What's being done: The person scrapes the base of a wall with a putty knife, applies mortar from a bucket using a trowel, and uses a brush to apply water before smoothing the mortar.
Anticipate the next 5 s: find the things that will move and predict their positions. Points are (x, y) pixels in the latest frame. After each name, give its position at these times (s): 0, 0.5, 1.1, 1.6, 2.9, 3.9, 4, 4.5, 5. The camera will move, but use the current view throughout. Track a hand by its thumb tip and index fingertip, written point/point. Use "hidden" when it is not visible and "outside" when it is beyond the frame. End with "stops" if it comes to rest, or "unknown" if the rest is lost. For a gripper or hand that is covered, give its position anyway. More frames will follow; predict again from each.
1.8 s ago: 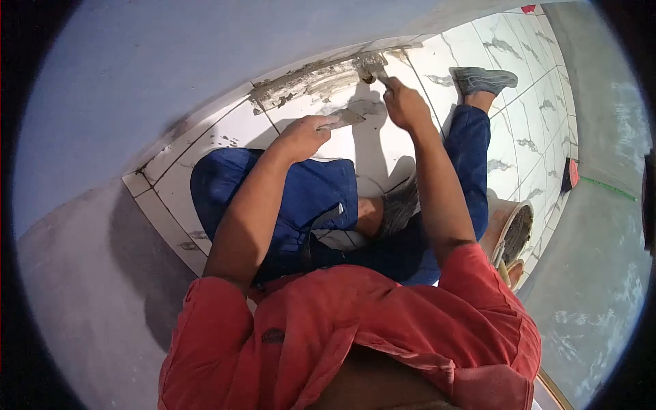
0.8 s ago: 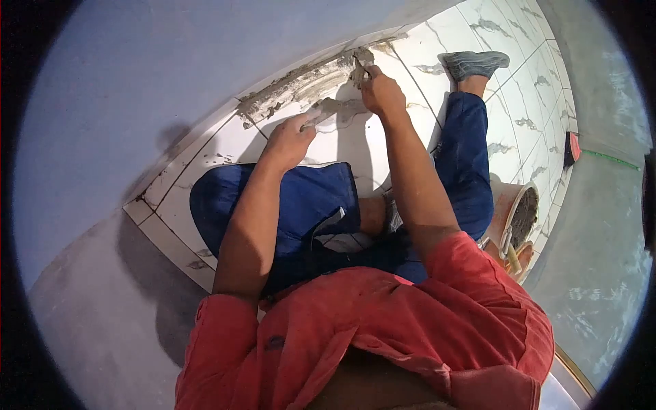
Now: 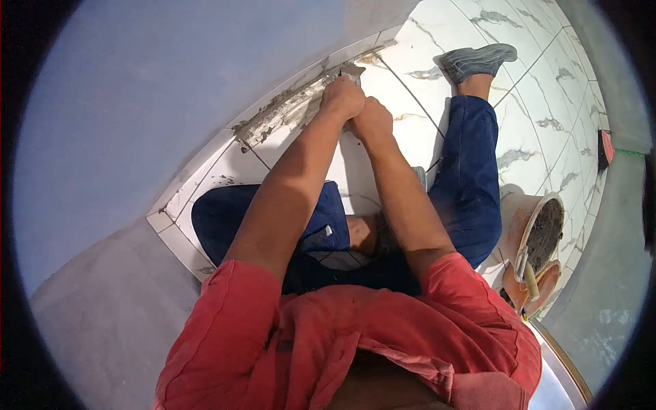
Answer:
narrow putty knife with dark handle: (355, 85) (360, 78) (354, 76) (357, 82) (357, 72) (383, 73) (376, 71) (354, 78) (354, 79)
wide putty knife with pale handle: (350, 75) (347, 82) (336, 109) (342, 77) (336, 88) (345, 77) (344, 78) (341, 82) (304, 129)
left hand: (357, 92)/(347, 84) (356, 97)/(351, 88) (341, 127)/(333, 108) (345, 90)/(339, 78) (338, 106)/(332, 92) (350, 89)/(346, 83) (350, 91)/(345, 83) (346, 100)/(339, 87) (298, 150)/(301, 128)
right hand: (352, 113)/(359, 106) (374, 91)/(373, 79) (362, 95)/(364, 84) (365, 95)/(365, 83) (365, 89)/(365, 77) (386, 96)/(389, 81) (384, 92)/(384, 79) (360, 93)/(364, 83) (358, 100)/(362, 88)

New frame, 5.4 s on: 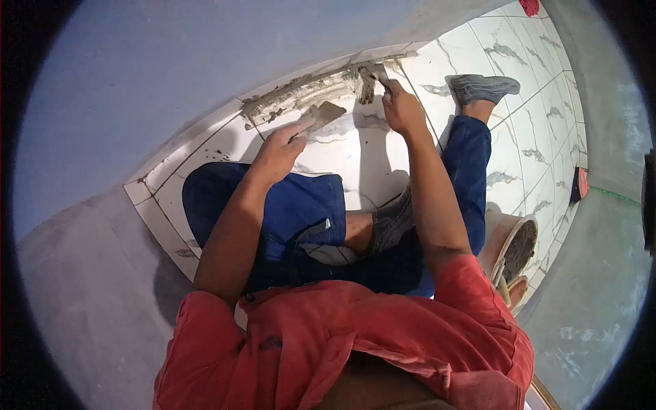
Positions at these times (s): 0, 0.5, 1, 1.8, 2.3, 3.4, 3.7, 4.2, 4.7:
narrow putty knife with dark handle: (382, 78) (370, 77) (354, 87) (331, 86) (326, 97) (298, 99) (317, 98) (349, 81) (367, 91)
wide putty knife with pale handle: (318, 119) (331, 139) (337, 155) (337, 162) (335, 167) (334, 168) (335, 168) (335, 166) (339, 164)
left hand: (305, 140)/(312, 123) (312, 152)/(325, 140) (316, 165)/(332, 157) (322, 168)/(332, 160) (321, 170)/(324, 170) (319, 178)/(322, 176) (321, 176)/(324, 171) (322, 173)/(333, 167) (321, 171)/(337, 166)
right hand: (382, 97)/(385, 84) (372, 97)/(373, 85) (357, 105)/(361, 92) (339, 104)/(340, 88) (331, 115)/(333, 101) (306, 124)/(305, 106) (327, 115)/(325, 100) (358, 97)/(359, 84) (367, 103)/(372, 90)

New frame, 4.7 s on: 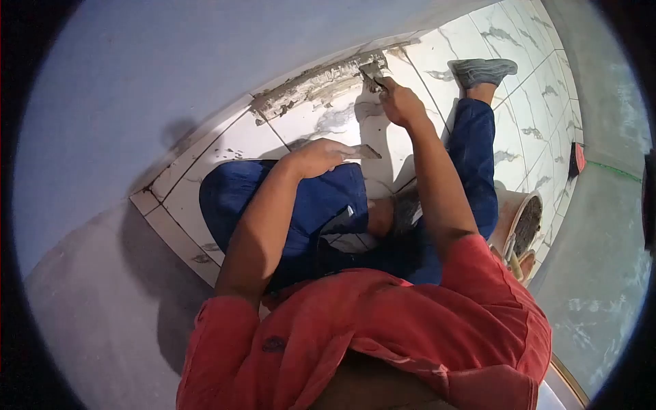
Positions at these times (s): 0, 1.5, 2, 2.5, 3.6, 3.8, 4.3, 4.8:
narrow putty knife with dark handle: (377, 80) (401, 63) (383, 68) (400, 96) (408, 65) (415, 68) (415, 73) (425, 73)
wide putty knife with pale handle: (358, 153) (358, 153) (357, 151) (359, 152) (380, 101) (400, 73) (407, 53) (399, 67)
left hand: (340, 161)/(355, 155) (340, 161)/(353, 156) (339, 160)/(352, 153) (341, 162)/(355, 156) (369, 119)/(375, 105) (398, 93)/(395, 77) (413, 66)/(402, 56) (400, 79)/(395, 64)
right hand: (379, 92)/(382, 78) (403, 76)/(401, 63) (394, 80)/(391, 70) (404, 113)/(403, 99) (408, 88)/(410, 74) (412, 89)/(415, 76) (410, 93)/(413, 79) (429, 89)/(433, 79)

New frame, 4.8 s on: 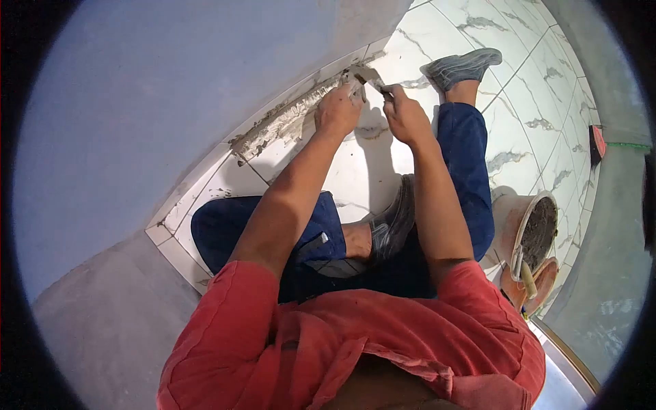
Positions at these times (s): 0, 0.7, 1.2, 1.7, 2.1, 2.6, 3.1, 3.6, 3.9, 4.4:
narrow putty knife with dark handle: (379, 87) (368, 85) (366, 82) (372, 83) (369, 89) (364, 82) (369, 88) (376, 88) (361, 78) (366, 78)
wide putty knife with pale handle: (355, 87) (309, 129) (331, 104) (346, 80) (333, 95) (343, 85) (348, 82) (343, 93) (317, 121) (321, 117)
left hand: (357, 100)/(351, 85) (302, 154)/(305, 134) (331, 119)/(331, 103) (350, 92)/(343, 84) (335, 110)/(330, 96) (345, 98)/(342, 90) (366, 95)/(356, 91) (351, 109)/(341, 97) (321, 136)/(315, 120) (322, 135)/(319, 120)
right hand: (386, 103)/(391, 92) (376, 100)/(380, 92) (374, 100)/(376, 90) (387, 103)/(386, 91) (377, 103)/(380, 93) (370, 98)/(374, 86) (375, 100)/(374, 90) (384, 102)/(385, 92) (366, 93)/(372, 82) (370, 88)/(375, 80)

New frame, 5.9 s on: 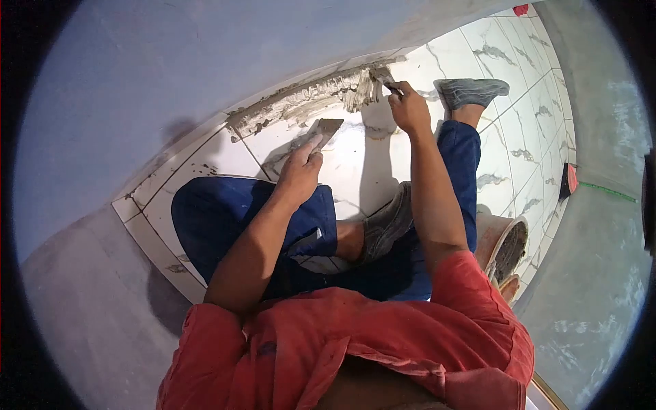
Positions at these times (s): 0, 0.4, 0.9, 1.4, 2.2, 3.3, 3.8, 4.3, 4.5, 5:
narrow putty knife with dark handle: (388, 83) (388, 83) (388, 80) (387, 83) (419, 89) (381, 83) (377, 80) (390, 82) (377, 82) (371, 86)
wide putty knife with pale handle: hidden (326, 132) (325, 132) (374, 75) (380, 77) (338, 124) (318, 133) (319, 132) (319, 133) (333, 141)
right hand: (392, 96)/(394, 87) (391, 96)/(393, 88) (390, 93)/(393, 85) (387, 96)/(390, 86) (420, 104)/(419, 93) (388, 94)/(387, 85) (380, 96)/(384, 86) (392, 100)/(390, 89) (383, 98)/(383, 88) (373, 101)/(375, 91)

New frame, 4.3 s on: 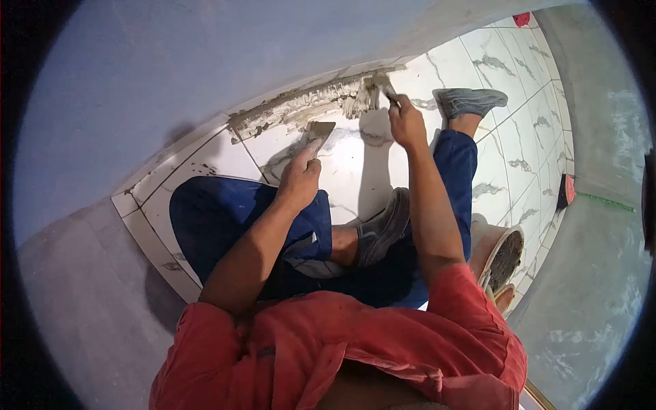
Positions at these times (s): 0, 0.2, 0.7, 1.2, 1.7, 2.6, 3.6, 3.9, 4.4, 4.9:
narrow putty knife with dark handle: (388, 90) (377, 89) (370, 93) (369, 94) (383, 85) (382, 92) (346, 99) (337, 102) (320, 106) (311, 115)
wide putty knife with pale handle: (318, 137) (317, 137) (331, 146) (340, 152) (358, 158) (361, 176) (354, 183) (352, 184) (345, 182) (345, 186)
left hand: (316, 160)/(318, 142) (316, 159)/(318, 141) (327, 168)/(333, 150) (334, 172)/(341, 154) (348, 185)/(353, 164) (344, 198)/(349, 171) (345, 200)/(341, 184) (344, 202)/(337, 191) (345, 202)/(345, 176) (352, 202)/(347, 188)
right hand: (390, 108)/(389, 96) (382, 106)/(382, 96) (372, 108)/(374, 99) (372, 107)/(377, 97) (383, 103)/(387, 95) (381, 106)/(385, 97) (345, 116)/(350, 104) (337, 118)/(342, 107) (322, 124)/(327, 112) (312, 133)/(318, 119)

